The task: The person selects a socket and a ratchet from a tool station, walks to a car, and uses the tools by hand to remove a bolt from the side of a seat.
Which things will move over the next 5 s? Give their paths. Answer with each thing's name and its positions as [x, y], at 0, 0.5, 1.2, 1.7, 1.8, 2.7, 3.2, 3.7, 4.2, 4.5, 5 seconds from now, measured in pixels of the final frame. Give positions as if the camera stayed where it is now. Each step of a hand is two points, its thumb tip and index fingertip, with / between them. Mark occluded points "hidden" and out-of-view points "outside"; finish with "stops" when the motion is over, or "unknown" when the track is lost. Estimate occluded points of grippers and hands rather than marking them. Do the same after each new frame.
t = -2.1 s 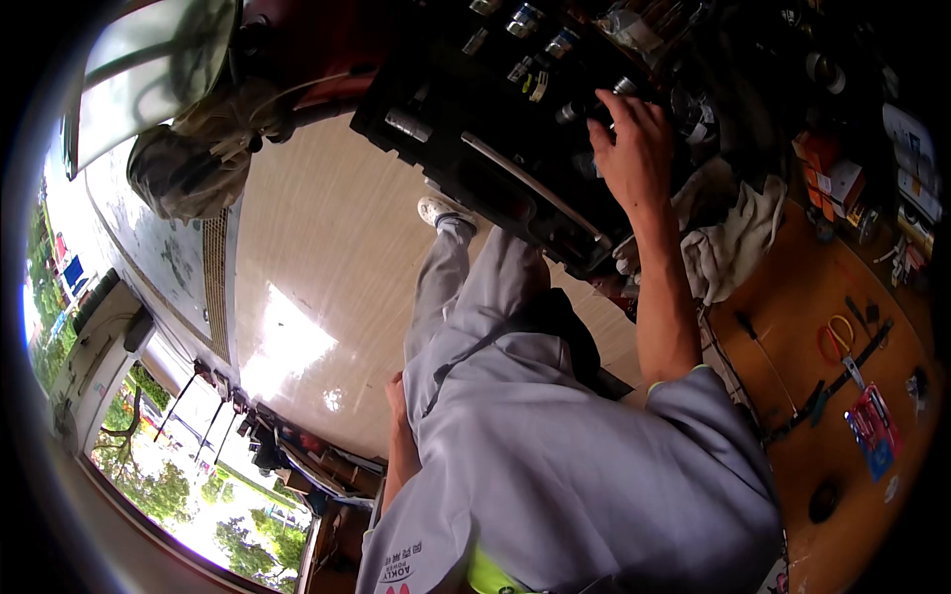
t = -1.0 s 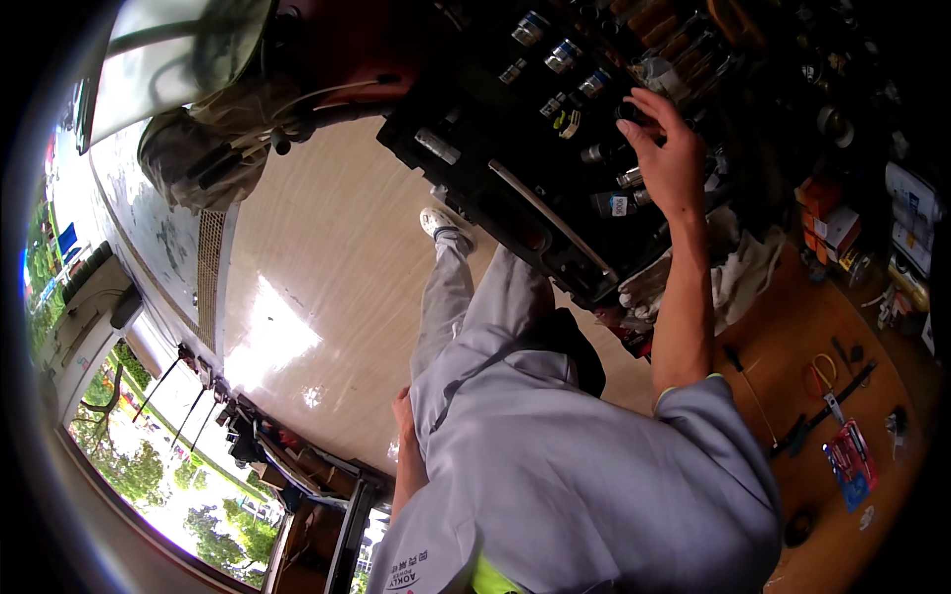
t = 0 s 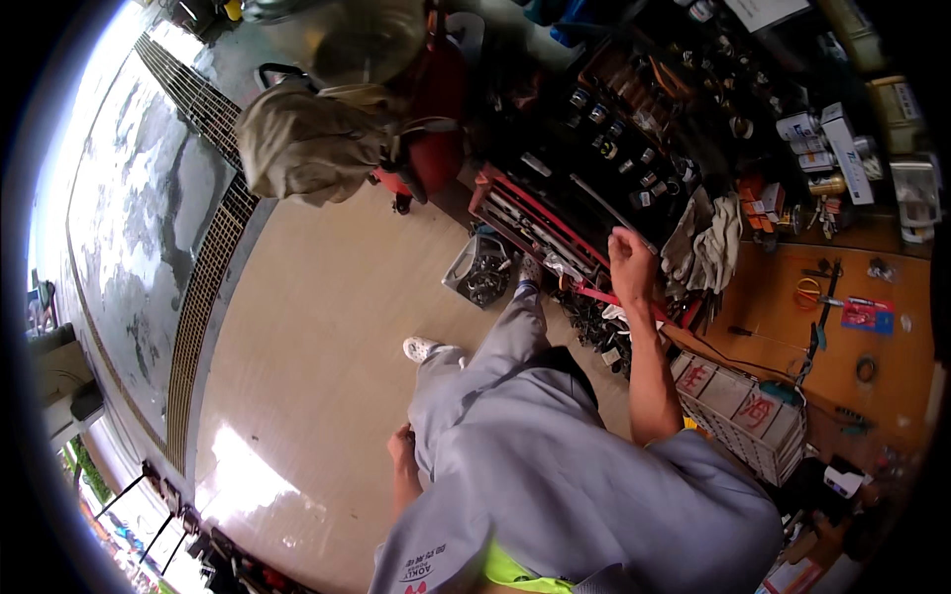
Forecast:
left hand: [406, 424]/[408, 432] [349, 426]/[349, 432] [250, 386]/[251, 385] [192, 344]/[193, 346] [173, 329]/[174, 333] [122, 194]/[125, 198] [95, 136]/[96, 136] [110, 117]/[110, 119] [97, 90]/[97, 89] [103, 77]/[103, 77] [110, 65]/[109, 65]
right hand: [610, 241]/[614, 231] [484, 339]/[491, 333] [387, 293]/[384, 301] [189, 188]/[191, 189] [188, 194]/[190, 196] [119, 98]/[122, 98] [150, 73]/[148, 75] [120, 47]/[122, 46] [141, 43]/[142, 43] [133, 25]/[132, 25] unknown

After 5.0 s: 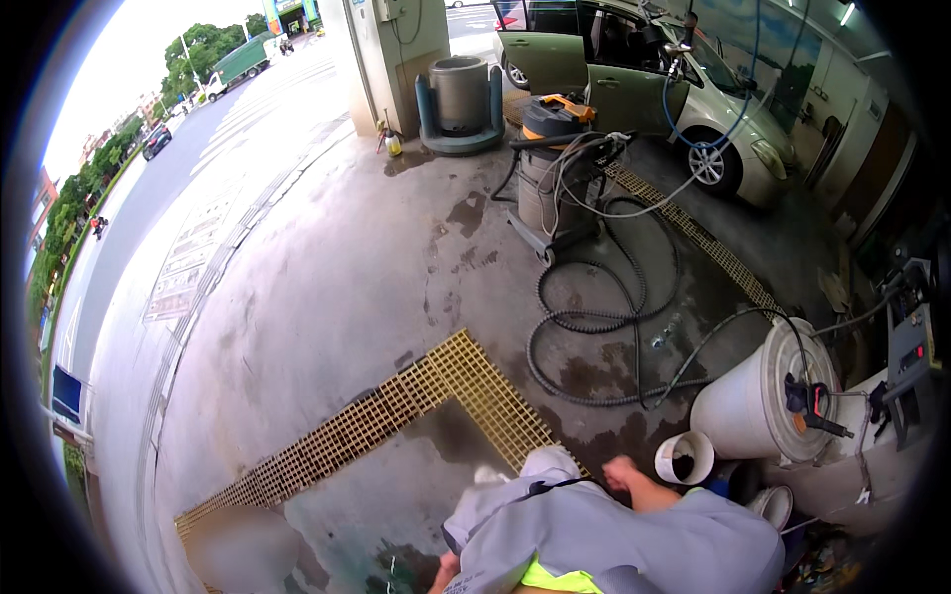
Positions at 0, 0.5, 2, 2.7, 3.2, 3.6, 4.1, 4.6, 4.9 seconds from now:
chrome socket: hidden hidden hidden [552, 66] [586, 74] [595, 86] [631, 113] stops
left hand: [461, 543]/[464, 548] [364, 332]/[366, 338] [461, 101]/[455, 107] [552, 58]/[551, 62] [589, 64]/[587, 68] [600, 77]/[597, 79] [616, 104]/[612, 104] [618, 113]/[617, 117] [618, 111]/[617, 115]
right hand: [603, 467]/[606, 471] [556, 331]/[557, 334] [523, 119]/[523, 122] [555, 57]/[558, 60] [585, 64]/[589, 67] [601, 78]/[602, 82] [632, 104]/[634, 107] [632, 113]/[635, 115] [633, 113]/[636, 114]

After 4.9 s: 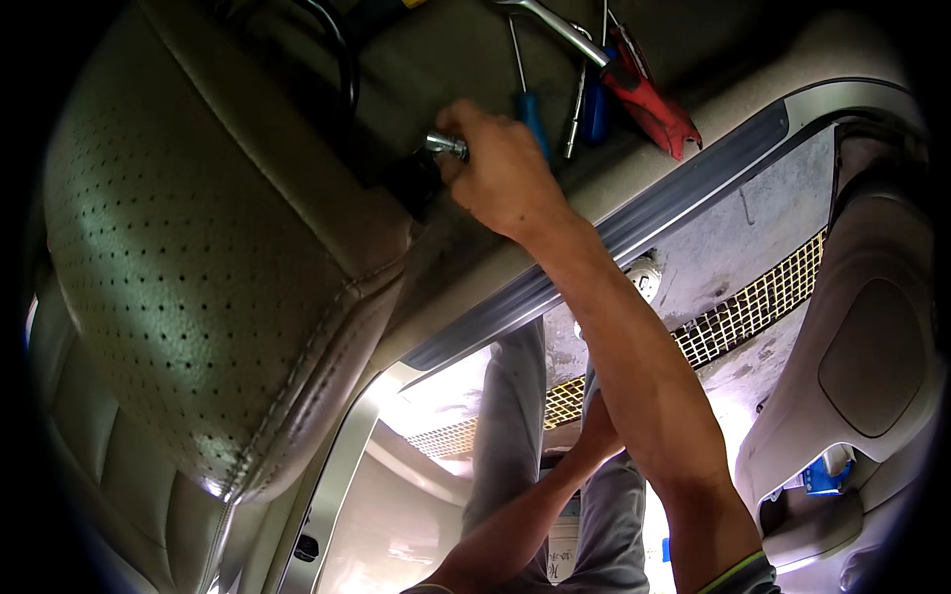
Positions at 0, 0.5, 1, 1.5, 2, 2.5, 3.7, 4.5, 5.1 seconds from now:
chrome socket: [444, 144] [444, 155] [439, 151] [435, 152] [436, 154] [438, 156] [662, 74] stops
black socket: hidden hidden hidden hidden hidden hidden [593, 324] [574, 232] [438, 156]
left hand: [651, 399]/[643, 370] [642, 390]/[641, 373] [642, 392]/[638, 371] [639, 388]/[636, 371] [642, 380]/[636, 360] [637, 373]/[640, 358] [575, 325]/[600, 304] [596, 321]/[619, 323] [608, 332]/[622, 325]
right hand: [449, 154]/[445, 118] [457, 171]/[468, 154] [440, 167]/[458, 157] [455, 164]/[448, 154] [457, 165]/[455, 157] [457, 165]/[455, 158] [611, 332]/[619, 303] [575, 257]/[571, 212] [458, 166]/[462, 151]

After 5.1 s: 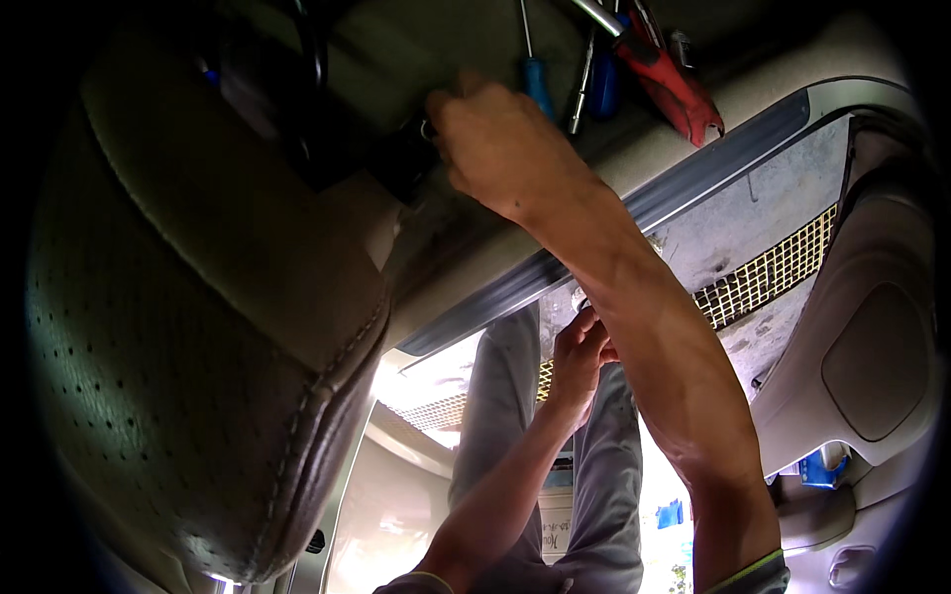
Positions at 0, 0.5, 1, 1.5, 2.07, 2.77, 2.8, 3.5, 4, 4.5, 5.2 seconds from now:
red-handled ratchet wrench: [620, 31] [620, 31] [620, 31] [620, 31] [620, 31] [620, 31] [620, 31] [628, 82] [691, 346] [601, 355] [606, 441]
chrome socket: [681, 49] [681, 49] [681, 49] [677, 43] [674, 37] hidden hidden hidden [562, 303] [536, 314] [571, 368]
black socket: [428, 129] [497, 65] [586, 2] outside outside hidden hidden hidden hidden hidden hidden
left hand: [612, 317]/[626, 308] [629, 334]/[637, 320] [623, 331]/[626, 316] [630, 316]/[637, 311] [623, 316]/[631, 309] [575, 302]/[600, 308] [581, 299]/[605, 310] [580, 303]/[597, 319] [554, 250]/[574, 275] [531, 253]/[547, 283] [549, 311]/[563, 342]
right hand: [450, 141]/[455, 124] [437, 139]/[455, 137] [457, 155]/[454, 133] outside [674, 34]/[684, 22] [622, 222]/[629, 181] [644, 164]/[651, 117] [587, 78]/[600, 116] [650, 348]/[668, 304] [639, 318]/[578, 368] [625, 353]/[589, 449]

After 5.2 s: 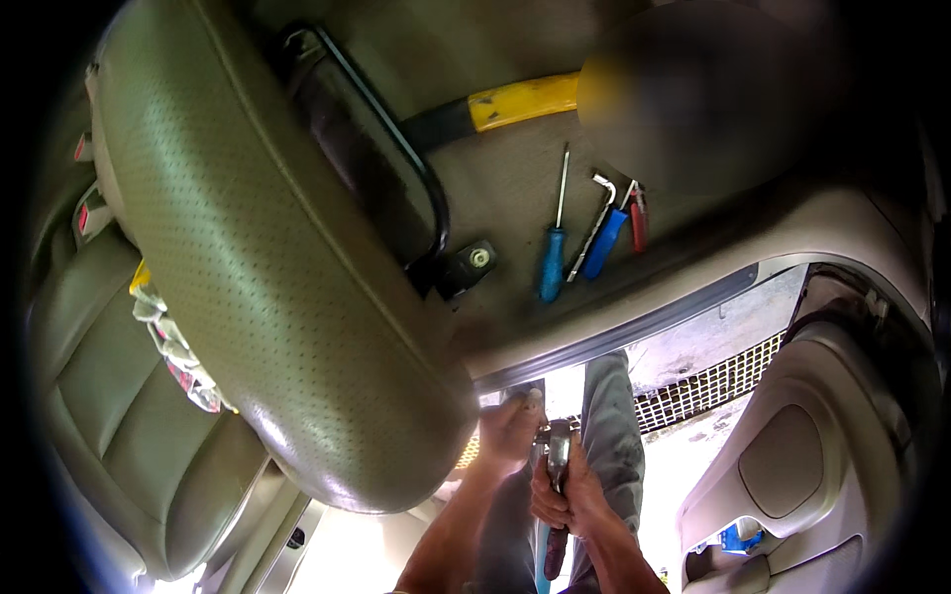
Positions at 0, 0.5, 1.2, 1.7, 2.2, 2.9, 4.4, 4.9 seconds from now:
red-handled ratchet wrench: [557, 487] [542, 479] [544, 437] [509, 346] hidden hidden [460, 319] [458, 321]
chrome socket: [541, 437] [527, 409] [507, 368] hidden hidden hidden hidden hidden
left hand: [533, 398]/[538, 419] [524, 433]/[536, 451] [495, 325]/[520, 344] [464, 401]/[472, 390] [437, 474]/[434, 462] [220, 18]/[215, 8] outside [240, 13]/[239, 19]
right hand: [579, 432]/[545, 492] [535, 473]/[539, 489] [545, 449]/[532, 468] [500, 362]/[498, 372] [503, 378]/[509, 371] [432, 344]/[440, 333] [458, 308]/[466, 310] [467, 298]/[453, 309]

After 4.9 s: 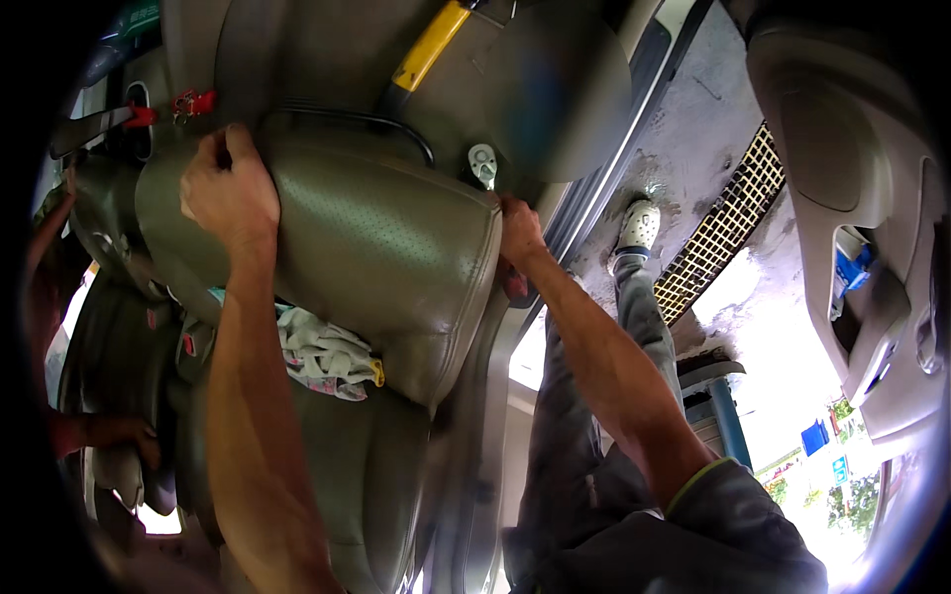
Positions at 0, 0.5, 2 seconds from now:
red-handled ratchet wrench: [501, 217] [513, 126] [530, 94]
left hand: [235, 124]/[231, 132] [241, 129]/[238, 132] [365, 177]/[344, 154]
right hand: [490, 192]/[491, 210] [500, 132]/[512, 130] [569, 47]/[568, 25]

